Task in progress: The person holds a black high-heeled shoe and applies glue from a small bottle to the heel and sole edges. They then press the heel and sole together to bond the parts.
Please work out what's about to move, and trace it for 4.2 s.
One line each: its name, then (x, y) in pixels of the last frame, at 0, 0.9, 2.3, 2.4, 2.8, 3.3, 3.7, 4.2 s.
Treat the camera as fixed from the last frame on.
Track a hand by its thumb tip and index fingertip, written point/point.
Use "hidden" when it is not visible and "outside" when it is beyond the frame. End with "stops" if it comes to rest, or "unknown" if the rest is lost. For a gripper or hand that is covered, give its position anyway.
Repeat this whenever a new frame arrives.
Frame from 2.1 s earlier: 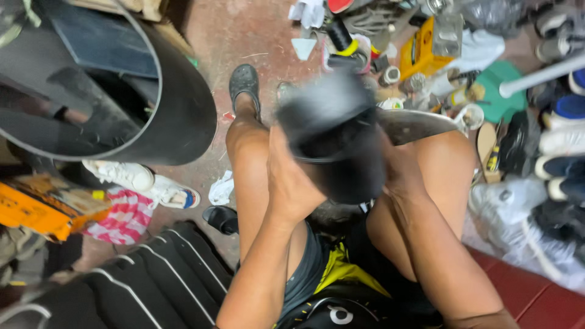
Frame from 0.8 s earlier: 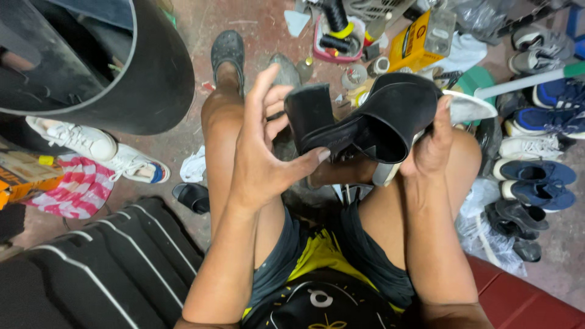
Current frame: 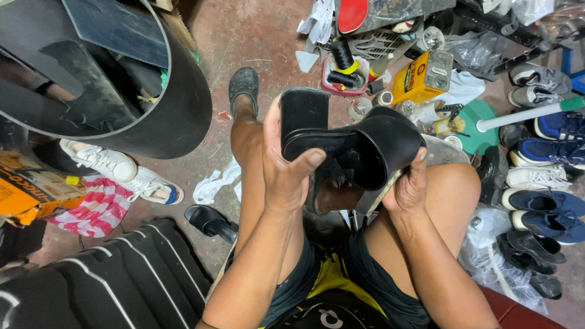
black high-heeled mule shoe: (352, 142) (308, 188) (315, 189) (314, 189) (322, 192) (323, 192) (324, 190) (328, 190)
curved-blade cobbler's knife: (402, 174) (383, 174) (348, 179) (347, 180) (351, 179) (353, 176) (351, 170) (352, 169)
left hand: (320, 155)/(291, 94) (256, 127)/(301, 128) (277, 131)/(309, 135) (277, 130)/(310, 138) (295, 137)/(324, 139) (296, 138)/(325, 136) (304, 139)/(323, 135) (310, 141)/(321, 131)
right hand: (424, 152)/(391, 127) (362, 153)/(364, 151) (336, 167)/(342, 152) (338, 166)/(343, 150) (338, 161)/(346, 150) (341, 162)/(345, 150) (347, 160)/(345, 150) (348, 157)/(349, 150)

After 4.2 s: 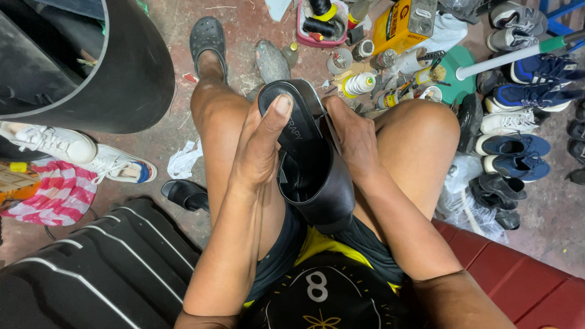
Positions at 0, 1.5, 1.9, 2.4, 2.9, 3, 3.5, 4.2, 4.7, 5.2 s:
curved-blade cobbler's knife: (331, 130) (327, 124) (325, 115) (326, 120) (326, 117) (325, 112) (347, 108) (331, 132) (330, 131) (325, 115)
left hand: (283, 100)/(295, 88) (288, 104)/(297, 90) (289, 107)/(298, 91) (281, 103)/(297, 98) (288, 111)/(295, 92) (288, 112)/(297, 93) (277, 106)/(301, 95) (289, 114)/(296, 92) (290, 116)/(300, 96) (289, 120)/(301, 98)
right hand: (326, 117)/(327, 108) (319, 119)/(323, 107) (318, 114)/(327, 104) (318, 119)/(320, 103) (314, 122)/(321, 103) (313, 119)/(322, 100) (330, 99)/(333, 101) (318, 126)/(322, 107) stops

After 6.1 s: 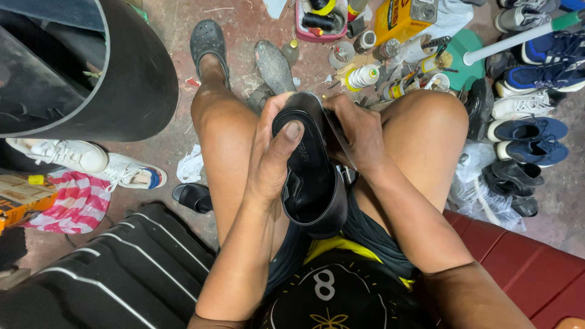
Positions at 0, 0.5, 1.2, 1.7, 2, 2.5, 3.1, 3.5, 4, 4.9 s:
black high-heeled mule shoe: (309, 164) (311, 166) (313, 165) (308, 160) (332, 169) (325, 158) (310, 156) (297, 148) (313, 137) (343, 128)
curved-blade cobbler's knife: (336, 130) (335, 129) (329, 114) (335, 129) (341, 97) (377, 88) (424, 81) (449, 79) (445, 75) (398, 99)
left hand: (296, 125)/(304, 99) (297, 125)/(305, 101) (302, 130)/(308, 103) (307, 142)/(307, 104) (348, 171)/(338, 122) (340, 162)/(322, 105) (268, 124)/(315, 93) (230, 109)/(329, 75) (263, 113)/(315, 74) (342, 109)/(332, 71)
right hand: (320, 127)/(326, 105) (320, 121)/(327, 103) (317, 117)/(330, 99) (321, 120)/(328, 101) (330, 91)/(340, 95) (344, 88)/(334, 85) (380, 86)/(371, 84) (409, 84)/(392, 81) (410, 84)/(389, 81) (355, 103)/(355, 93)

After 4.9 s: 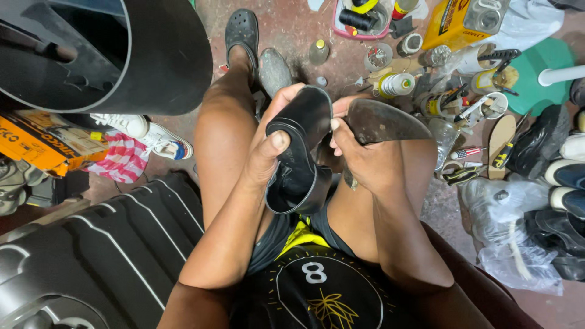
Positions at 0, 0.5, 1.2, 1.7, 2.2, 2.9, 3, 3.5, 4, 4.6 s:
black high-heeled mule shoe: (298, 151) (284, 143) (245, 157) (250, 159) (292, 157) (236, 164) (234, 165) (272, 163) (313, 155) (299, 152)
curved-blade cobbler's knife: (379, 126) (366, 111) (366, 120) (388, 146) (452, 150) (458, 156) (461, 154) (456, 141) (465, 145) (466, 144)
left hand: (283, 136)/(308, 89) (269, 128)/(296, 89) (219, 138)/(266, 85) (208, 132)/(282, 100) (236, 126)/(325, 99) (245, 117)/(278, 111) (243, 120)/(277, 112) (254, 193)/(294, 111) (327, 193)/(322, 114) (293, 168)/(310, 95)
right hand: (334, 123)/(335, 112) (322, 116)/(320, 109) (350, 116)/(343, 113) (417, 98)/(398, 100) (450, 133)/(434, 132) (429, 138)/(420, 133) (432, 135)/(424, 131) (432, 121)/(424, 116) (438, 126)/(432, 118) (438, 125)/(432, 118)

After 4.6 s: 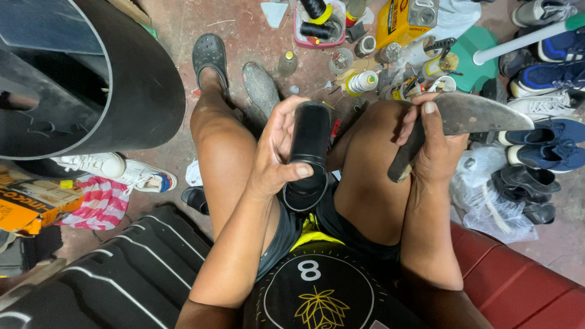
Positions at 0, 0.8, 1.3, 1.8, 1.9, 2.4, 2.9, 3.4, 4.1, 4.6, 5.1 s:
black high-heeled mule shoe: (308, 154) (255, 184) (240, 193) (259, 178) (270, 172) (271, 162) (262, 163) (262, 152) (272, 111) (264, 132) (276, 117)
curved-blade cobbler's knife: (457, 117) (460, 124) (457, 131) (453, 132) (458, 129) (506, 112) (505, 29) outside outside (324, 64) (324, 64)
small translucent white glue bottle: (294, 90) (294, 90) (294, 90) (294, 90) (294, 90) (294, 90) (294, 90) (294, 90) (294, 90) (305, 82) (325, 83)
left hand: (308, 169)/(306, 98) (219, 117)/(289, 112) (224, 144)/(261, 129) (240, 124)/(282, 108) (244, 129)/(297, 105) (212, 139)/(277, 98) (239, 128)/(273, 103) (257, 113)/(269, 95) (258, 97)/(264, 80) (256, 109)/(257, 97) (232, 89)/(266, 83)
right hand: (429, 104)/(421, 99) (435, 104)/(425, 103) (439, 104)/(428, 106) (436, 104)/(425, 104) (435, 105)/(426, 104) (450, 108)/(439, 104) (409, 95)/(402, 101) (331, 93)/(333, 96) (324, 82)/(329, 59) (304, 84)/(305, 71) (322, 82)/(322, 79)

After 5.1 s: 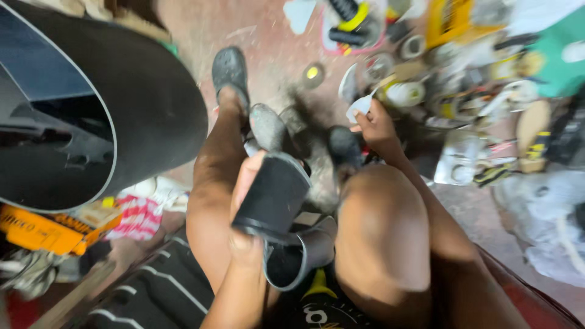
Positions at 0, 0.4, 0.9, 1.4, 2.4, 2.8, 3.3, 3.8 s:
black high-heeled mule shoe: (282, 215) (267, 242) (253, 258) (255, 244) (263, 273) stops
small translucent white glue bottle: (360, 108) (494, 54) (433, 174) (454, 188) (426, 190) (424, 187) stops
left hand: (227, 189)/(274, 161) (191, 170)/(281, 166) (217, 178)/(291, 207) (232, 195)/(228, 165) (254, 204)/(288, 198) (255, 203)/(291, 198) (252, 200)/(291, 197) (251, 199)/(294, 198)
right hand: (355, 113)/(356, 107) (490, 98)/(500, 68) (436, 223)/(434, 164) (481, 249)/(470, 166) (415, 221)/(432, 169) (411, 213)/(430, 165) (411, 214)/(431, 166) (408, 214)/(432, 169)

